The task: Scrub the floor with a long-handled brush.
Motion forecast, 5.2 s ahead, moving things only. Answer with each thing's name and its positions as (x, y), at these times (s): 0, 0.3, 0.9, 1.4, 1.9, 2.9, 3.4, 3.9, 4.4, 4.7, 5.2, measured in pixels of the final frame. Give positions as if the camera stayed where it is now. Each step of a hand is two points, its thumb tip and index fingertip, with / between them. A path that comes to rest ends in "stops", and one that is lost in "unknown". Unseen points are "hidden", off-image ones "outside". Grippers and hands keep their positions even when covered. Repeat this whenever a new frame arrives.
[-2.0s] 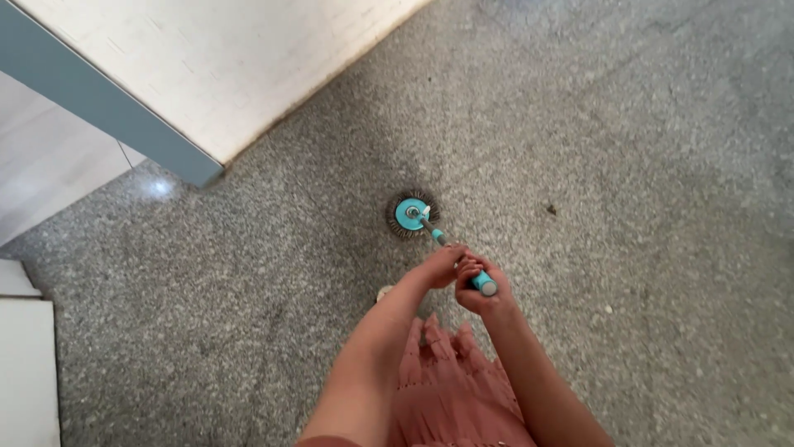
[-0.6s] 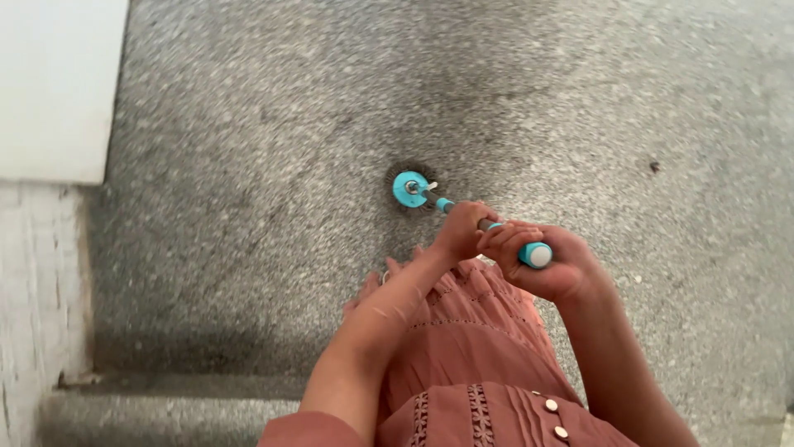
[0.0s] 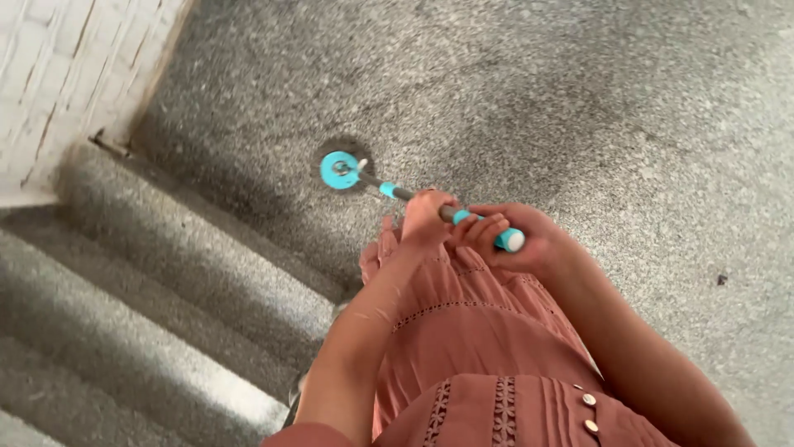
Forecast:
turquoise long-handled spin mop: (395, 192) (332, 228) (416, 218) (554, 214) (507, 245) (603, 275) (729, 257) (743, 199) (647, 37) outside outside
left hand: (455, 219)/(455, 212) (395, 228)/(388, 233) (498, 242)/(484, 249) (596, 271)/(576, 264) (538, 291)/(525, 285) (640, 316)/(631, 312) (692, 305)/(686, 296) (703, 248)/(702, 240) (646, 110)/(624, 108) (580, 26)/(558, 31) outside
right hand: (471, 207)/(463, 216) (400, 223)/(392, 234) (515, 246)/(503, 250) (599, 280)/(583, 281) (536, 293)/(530, 310) (697, 335)/(692, 340) (722, 321)/(711, 327) (752, 240)/(742, 248) (640, 97)/(633, 111) (571, 25)/(576, 25) outside

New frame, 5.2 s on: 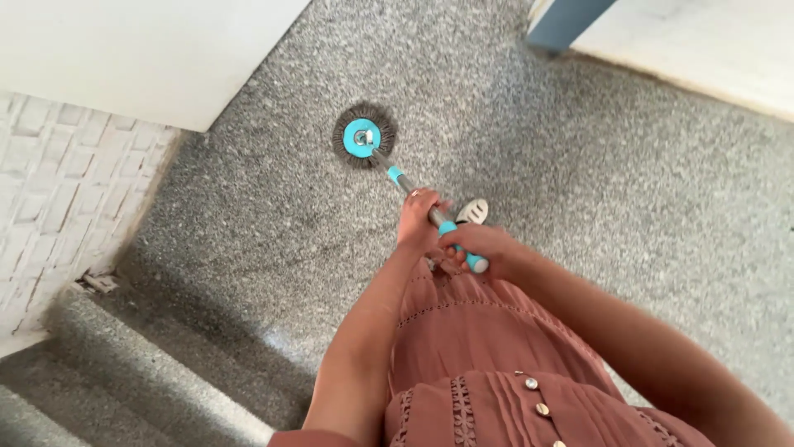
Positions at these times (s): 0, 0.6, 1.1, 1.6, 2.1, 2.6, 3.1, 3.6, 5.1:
turquoise long-handled spin mop: (398, 178) (365, 71) outside outside outside outside outside (455, 12) outside
left hand: (447, 206)/(433, 210) (404, 116)/(396, 111) (390, 13)/(376, 15) (474, 50)/(463, 54) (466, 31)/(454, 30) outside outside (494, 72)/(479, 66) outside
right hand: (442, 242)/(446, 245) (397, 130)/(403, 132) (379, 8)/(378, 16) (482, 25)/(475, 32) (436, 3)/(436, 10) outside outside (507, 41)/(501, 41) outside

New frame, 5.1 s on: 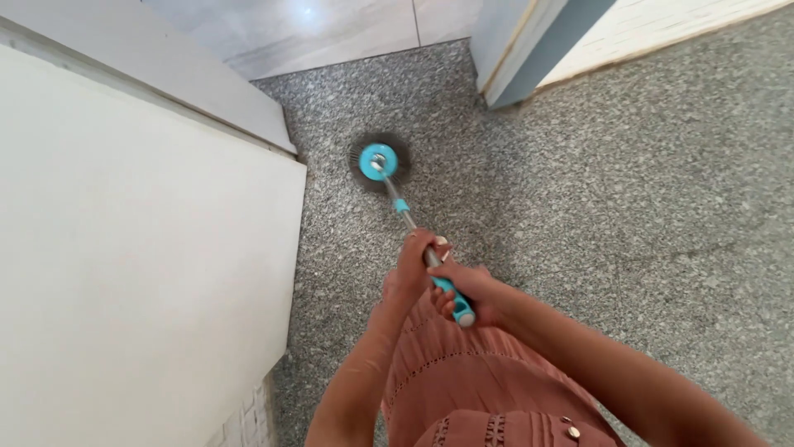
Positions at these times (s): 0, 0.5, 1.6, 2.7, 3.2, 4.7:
turquoise long-handled spin mop: (403, 210) (374, 146) (480, 109) (694, 188) (704, 188) (665, 205)
left hand: (442, 248)/(433, 248) (419, 177)/(414, 179) (512, 170)/(502, 163) (701, 230)/(695, 229) (722, 223)/(727, 228) (660, 262)/(636, 252)
right hand: (432, 267)/(437, 281) (425, 197)/(425, 203) (515, 168)/(510, 171) (724, 208)/(728, 210) (751, 202)/(755, 203) (660, 257)/(648, 257)

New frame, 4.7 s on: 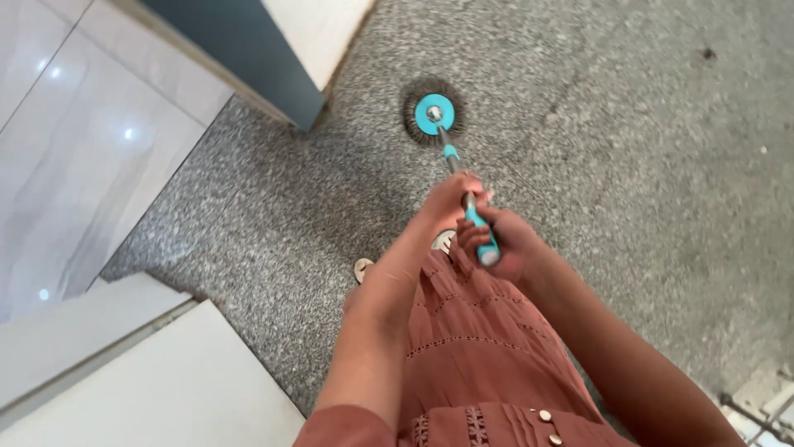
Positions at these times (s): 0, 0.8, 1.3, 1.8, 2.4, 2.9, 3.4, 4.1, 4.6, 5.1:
turquoise long-handled spin mop: (452, 156) (293, 244) (259, 205) (339, 204) (423, 205) (327, 281) (207, 326) (145, 279) (196, 307) (201, 313)
left hand: (492, 196)/(471, 202) (354, 261)/(346, 274) (324, 217)/(318, 224) (415, 227)/(403, 232) (490, 239)/(469, 238) (400, 294)/(395, 302) (279, 301)/(271, 316) (220, 256)/(211, 263) (273, 280)/(269, 293) (274, 284)/(275, 289)
right hand: (479, 205)/(467, 218) (343, 295)/(345, 314) (314, 231)/(308, 241) (414, 242)/(419, 251) (476, 242)/(470, 263) (394, 324)/(404, 345) (265, 327)/(269, 345) (197, 262)/(194, 284) (256, 303)/(261, 318) (257, 318)/(265, 328)

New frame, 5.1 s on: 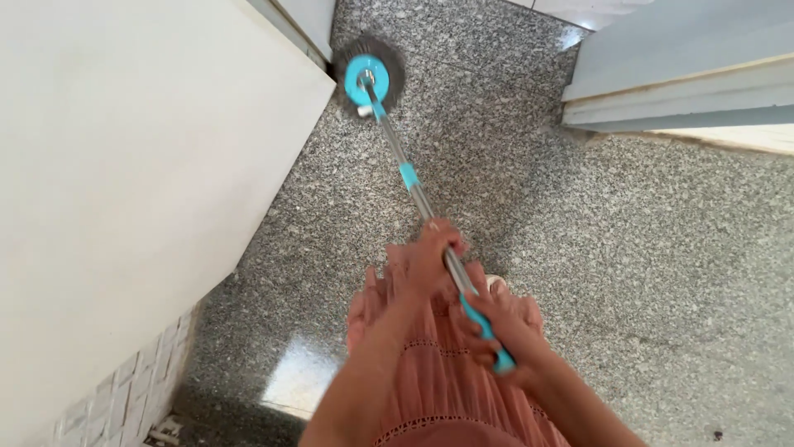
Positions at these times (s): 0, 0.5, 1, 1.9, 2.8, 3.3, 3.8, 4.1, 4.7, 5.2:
turquoise long-handled spin mop: (411, 180) (397, 157) (403, 145) (402, 113) (531, 237) (419, 156) (525, 160) (573, 161) (566, 314) (481, 265)
left hand: (462, 244)/(457, 248) (443, 224)/(436, 225) (446, 203)/(440, 205) (438, 178)/(433, 177) (554, 317)/(541, 310) (445, 221)/(433, 218) (534, 236)/(533, 231) (559, 239)/(556, 228) (557, 381)/(554, 387) (491, 336)/(486, 341)
right hand: (470, 294)/(456, 301) (445, 267)/(439, 281) (451, 245)/(441, 256) (446, 210)/(432, 221) (550, 357)/(531, 372) (428, 261)/(426, 272) (548, 279)/(533, 277) (567, 268)/(552, 266) outside/(555, 444) (495, 391)/(486, 411)

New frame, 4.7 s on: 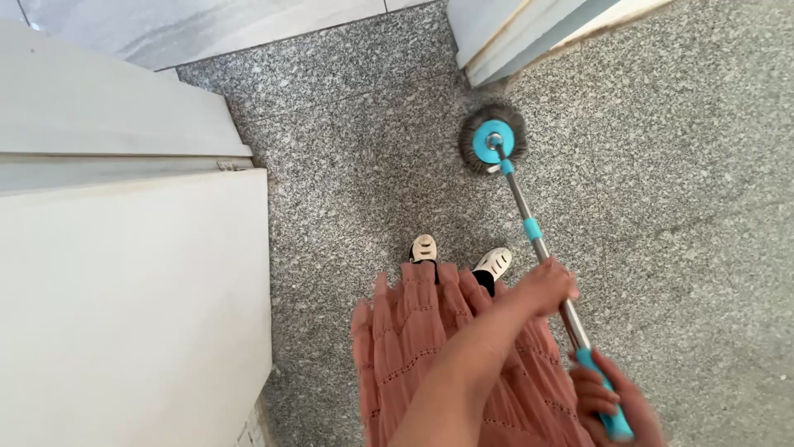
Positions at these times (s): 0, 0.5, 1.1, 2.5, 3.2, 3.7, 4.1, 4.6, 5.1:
turquoise long-handled spin mop: (533, 233) (416, 241) (398, 240) (312, 267) (421, 215) (444, 197) (464, 157) (443, 151) (430, 144)
left hand: (560, 296)/(561, 303) (467, 294)/(463, 301) (456, 270)/(451, 282) (354, 273)/(352, 280) (502, 215)/(499, 204) (517, 173)/(518, 169) (580, 185)/(628, 219) (728, 304)/(698, 274) (704, 301)/(697, 277)
right hand: (601, 358)/(577, 356) (478, 345)/(480, 365) (492, 319)/(484, 324) (351, 315)/(356, 332) (499, 201)/(496, 209) (522, 160)/(527, 167) (574, 47)/(563, 54) outside/(523, 11) outside

